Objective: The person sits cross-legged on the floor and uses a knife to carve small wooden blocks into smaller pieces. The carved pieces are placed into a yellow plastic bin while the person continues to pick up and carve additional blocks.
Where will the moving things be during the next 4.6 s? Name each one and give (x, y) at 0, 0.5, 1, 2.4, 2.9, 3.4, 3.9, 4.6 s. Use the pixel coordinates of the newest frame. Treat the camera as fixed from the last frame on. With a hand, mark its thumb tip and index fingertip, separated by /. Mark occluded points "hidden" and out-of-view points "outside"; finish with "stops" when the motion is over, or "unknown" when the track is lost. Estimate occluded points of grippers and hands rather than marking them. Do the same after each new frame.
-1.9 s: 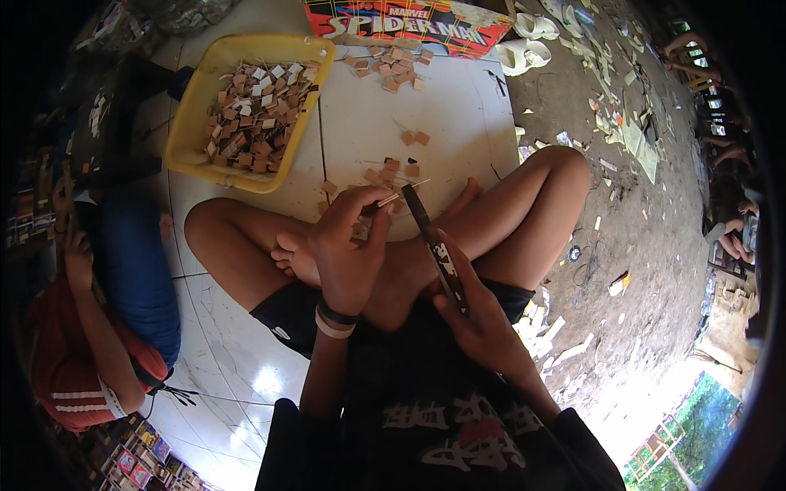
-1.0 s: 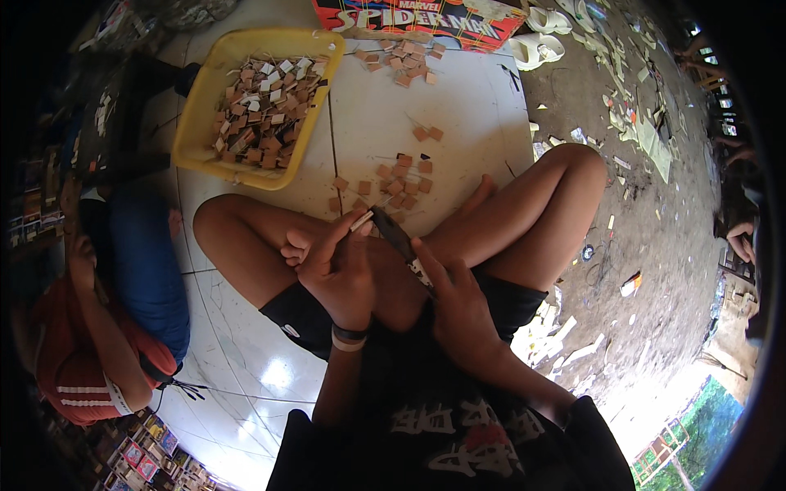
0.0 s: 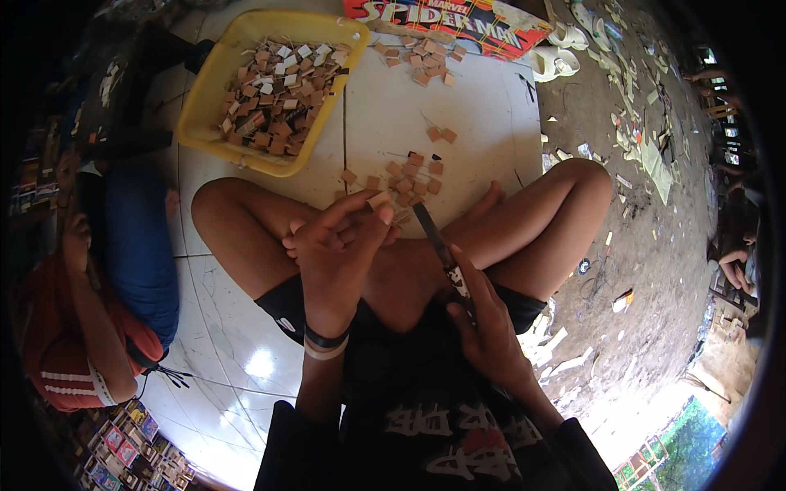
metal pliers with worn handles: (445, 258) (445, 260) (445, 262) (441, 289) (455, 284) (459, 278) (456, 279) (470, 276)
small wooden square with wire: (379, 200) (386, 205) (387, 205) (388, 208) (394, 204) (421, 223) (424, 225) (433, 241)
left hand: (384, 212)/(379, 191) (411, 214)/(389, 185) (411, 214)/(385, 196) (412, 221)/(410, 192) (398, 222)/(393, 198) (423, 235)/(422, 209) (423, 238)/(425, 216) (432, 245)/(440, 228)
right hand: (456, 304)/(459, 245) (449, 309)/(453, 251) (446, 312)/(454, 251) (455, 349)/(430, 277) (456, 340)/(461, 269) (461, 345)/(463, 269) (456, 340)/(455, 277) (468, 307)/(477, 297)

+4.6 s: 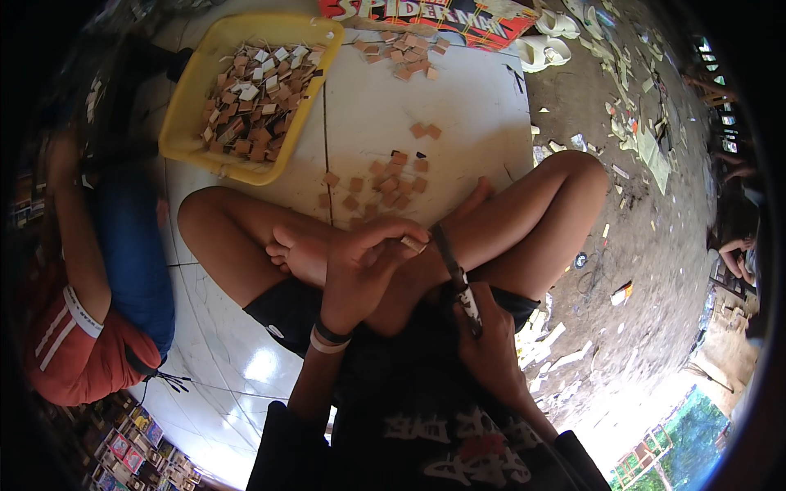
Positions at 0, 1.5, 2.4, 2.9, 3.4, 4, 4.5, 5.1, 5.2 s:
metal pliers with worn handles: (457, 277) (457, 265) (453, 270) (450, 270) (435, 265) (455, 268) (461, 271) (444, 299) (441, 296)
small wooden square with wire: (419, 130) (407, 202) (414, 221) (406, 223) (401, 228) (380, 213) (392, 208) (399, 223) (387, 220)
left hand: (414, 248)/(421, 230) (406, 210)/(402, 187) (406, 226)/(410, 208) (406, 229)/(403, 212) (400, 228)/(394, 209) (378, 209)/(371, 192) (399, 210)/(384, 181) (390, 223)/(399, 201) (377, 211)/(391, 198)
right hand: (456, 309)/(465, 298) (455, 312)/(458, 284) (448, 319)/(453, 287) (445, 323)/(450, 288) (452, 316)/(454, 263) (458, 312)/(467, 262) (457, 315)/(462, 273) (441, 369)/(418, 332) (444, 356)/(424, 327)

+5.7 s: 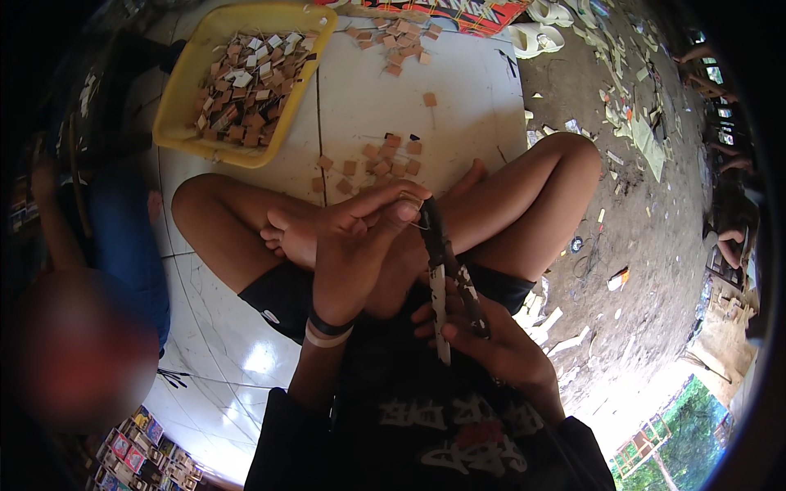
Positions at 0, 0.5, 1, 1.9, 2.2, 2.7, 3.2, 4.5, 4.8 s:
metal pliers with worn handles: (443, 270) (447, 269) (481, 247) (484, 225) (464, 228) (468, 228) (465, 230) (462, 239) (458, 239)
small wooden square with wire: (411, 200) (422, 203) (430, 192) hidden hidden hidden hidden hidden hidden
small wooden square with wire: (430, 99) (430, 99) (430, 99) (423, 128) (421, 161) (430, 168) (425, 169) (391, 166) (388, 170)
left hand: (413, 207)/(422, 192) (424, 211)/(429, 192) (432, 205)/(429, 188) (427, 137)/(419, 123) (421, 172)/(413, 151) (426, 180)/(421, 155) (416, 182)/(415, 159) (395, 175)/(388, 151) (391, 177)/(385, 155)
right hand: (440, 329)/(428, 302) (432, 320)/(423, 301) (465, 278)/(470, 256) (466, 268)/(475, 232) (452, 275)/(466, 227) (451, 276)/(466, 228) (450, 275)/(464, 230) (462, 279)/(467, 222) (452, 283)/(459, 232)

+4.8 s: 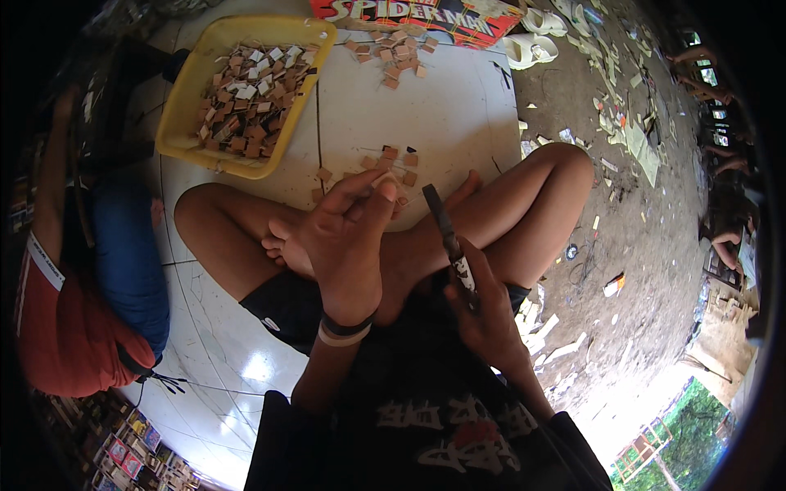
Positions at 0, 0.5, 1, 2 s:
metal pliers with worn handles: (453, 248) (448, 248) (443, 267) (449, 263)
small wooden square with wire: (386, 182) (380, 182) (392, 183) (422, 201)
left hand: (389, 189)/(383, 167) (411, 184)/(402, 159) (406, 196)/(407, 171) (416, 211)/(416, 191)
right hand: (448, 291)/(454, 241) (444, 281)/(451, 235) (444, 321)/(417, 281) (445, 313)/(434, 277)

